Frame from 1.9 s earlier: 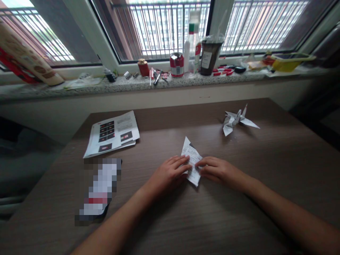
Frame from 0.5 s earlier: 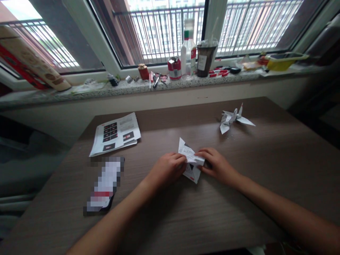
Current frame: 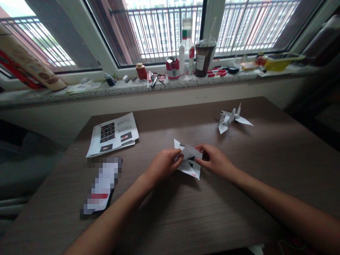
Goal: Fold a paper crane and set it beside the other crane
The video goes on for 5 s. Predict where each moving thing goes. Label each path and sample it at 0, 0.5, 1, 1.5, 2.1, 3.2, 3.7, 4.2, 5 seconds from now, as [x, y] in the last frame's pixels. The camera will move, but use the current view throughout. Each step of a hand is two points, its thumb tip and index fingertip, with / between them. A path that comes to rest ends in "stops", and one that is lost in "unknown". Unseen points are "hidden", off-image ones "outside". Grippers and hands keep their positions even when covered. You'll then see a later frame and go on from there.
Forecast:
partly folded printed paper: [189, 159] [187, 161] [187, 161] [186, 157] [186, 158] [184, 160] [184, 160] [185, 161] [184, 172]
left hand: [182, 158]/[181, 162] [180, 166]/[183, 162] [180, 159]/[183, 160] [181, 147]/[179, 144] [174, 150]/[175, 146] [180, 154]/[180, 153] [179, 157]/[180, 153] [174, 162]/[181, 158] [182, 158]/[183, 157]
right hand: [197, 159]/[195, 152] [196, 159]/[190, 158] [191, 155]/[190, 156] [188, 153]/[188, 149] [188, 156]/[188, 147] [188, 154]/[184, 150] [190, 154]/[186, 150] [193, 158]/[189, 154] [189, 162]/[189, 159]

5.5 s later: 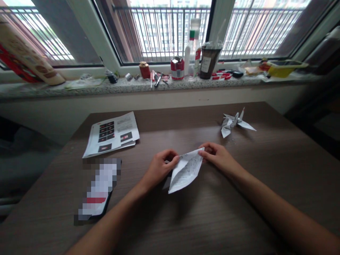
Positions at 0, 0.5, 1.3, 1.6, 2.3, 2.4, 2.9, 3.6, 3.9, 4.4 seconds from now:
partly folded printed paper: [186, 171] [187, 177] [187, 188] [182, 191] [182, 191] [182, 191] [182, 194] [183, 193] stops
left hand: [180, 157]/[180, 161] [186, 161]/[186, 165] [190, 164]/[189, 166] [190, 165]/[192, 163] [192, 167]/[195, 163] [192, 167]/[195, 163] [190, 168]/[195, 162] [191, 167]/[192, 164] [191, 165]/[192, 164] [190, 165]/[190, 166]
right hand: [198, 152]/[198, 150] [196, 155]/[197, 155] [196, 158]/[197, 157] [195, 159]/[195, 158] [195, 161]/[196, 160] [195, 160]/[196, 160] [195, 158]/[196, 159] [195, 159]/[196, 161] stops

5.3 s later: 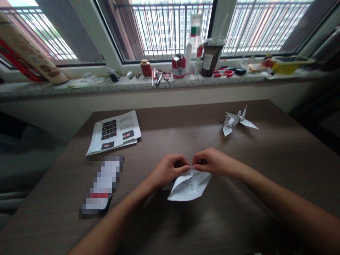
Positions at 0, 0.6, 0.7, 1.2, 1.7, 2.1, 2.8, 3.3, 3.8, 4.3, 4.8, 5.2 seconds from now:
partly folded printed paper: [190, 184] [196, 167] [197, 167] [200, 177] [200, 175] [199, 176] [200, 176] [200, 178] [202, 181] [200, 179] [202, 174] [204, 185]
left hand: [190, 168]/[189, 170] [182, 165]/[185, 160] [180, 160]/[183, 159] [182, 159]/[185, 158] [181, 152]/[182, 153] [181, 153]/[181, 153] [180, 150]/[177, 151] [184, 157]/[184, 156] [187, 163]/[188, 165] [182, 157]/[182, 161] [179, 154]/[179, 153] [184, 159]/[184, 159]
right hand: [194, 168]/[195, 170] [202, 160]/[203, 163] [203, 161]/[202, 163] [194, 166]/[196, 171] [195, 164]/[196, 169] [195, 165]/[195, 170] [196, 165]/[196, 169] [195, 167]/[195, 171] [194, 166]/[193, 172] [196, 163]/[195, 170] [198, 160]/[199, 169] [193, 164]/[192, 170]

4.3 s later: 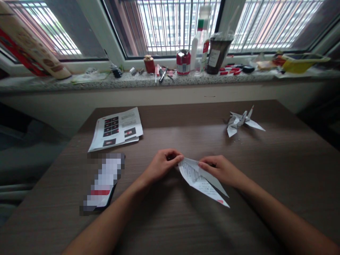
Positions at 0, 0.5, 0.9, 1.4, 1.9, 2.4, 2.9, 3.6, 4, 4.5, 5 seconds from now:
partly folded printed paper: [202, 181] [205, 175] [206, 187] [213, 194] [212, 194] [212, 195] [213, 195] [212, 195] [199, 177] [198, 173] [196, 160]
left hand: [185, 157]/[184, 161] [182, 155]/[181, 153] [186, 160]/[186, 159] [190, 164]/[188, 163] [191, 165]/[190, 164] [192, 162]/[190, 163] [192, 162]/[191, 164] [192, 163]/[192, 167] [182, 154]/[181, 157] [180, 152]/[179, 149] [189, 163]/[193, 155]
right hand: [198, 164]/[197, 171] [201, 161]/[201, 170] [195, 165]/[194, 171] [192, 166]/[193, 172] [192, 167]/[194, 173] [192, 167]/[195, 172] [193, 166]/[194, 172] [192, 166]/[194, 173] [200, 163]/[200, 167] [201, 162]/[200, 165] [204, 156]/[209, 161]

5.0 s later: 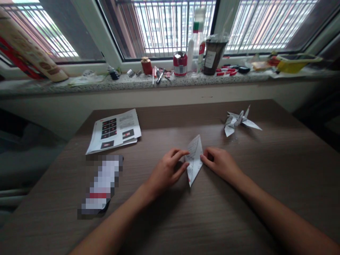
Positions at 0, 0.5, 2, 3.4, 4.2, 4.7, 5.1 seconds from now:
partly folded printed paper: [194, 160] [193, 160] [188, 160] [190, 162] [186, 171] stops
left hand: [188, 164]/[191, 155] [192, 166]/[190, 153] [180, 160]/[183, 157] [182, 167]/[186, 163] [185, 161]/[185, 159] [184, 166]/[185, 162] [186, 163]/[186, 162]
right hand: [203, 156]/[207, 161] [200, 158]/[197, 154] [201, 151]/[199, 152] [197, 158]/[196, 153] [194, 163]/[192, 160] [195, 166]/[195, 159] [194, 165]/[197, 160]

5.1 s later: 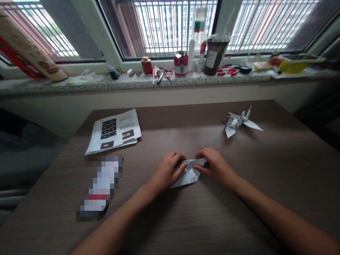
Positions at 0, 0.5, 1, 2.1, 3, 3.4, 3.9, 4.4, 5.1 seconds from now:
partly folded printed paper: [189, 173] [190, 167] [193, 177] [193, 182] [198, 163] [196, 164] [194, 165] [197, 164] [194, 166]
left hand: [186, 165]/[187, 163] [185, 158]/[184, 161] [192, 164]/[192, 166] [193, 168]/[190, 171] [190, 175]/[198, 165] [191, 174]/[197, 165] [190, 197]/[195, 172] stops
right hand: [195, 166]/[197, 161] [203, 152]/[201, 148] [202, 152]/[202, 156] [200, 154]/[201, 160] [208, 148]/[206, 144] [196, 170]/[189, 155] [197, 171]/[189, 154] [205, 162]/[201, 144] [193, 171]/[184, 156]

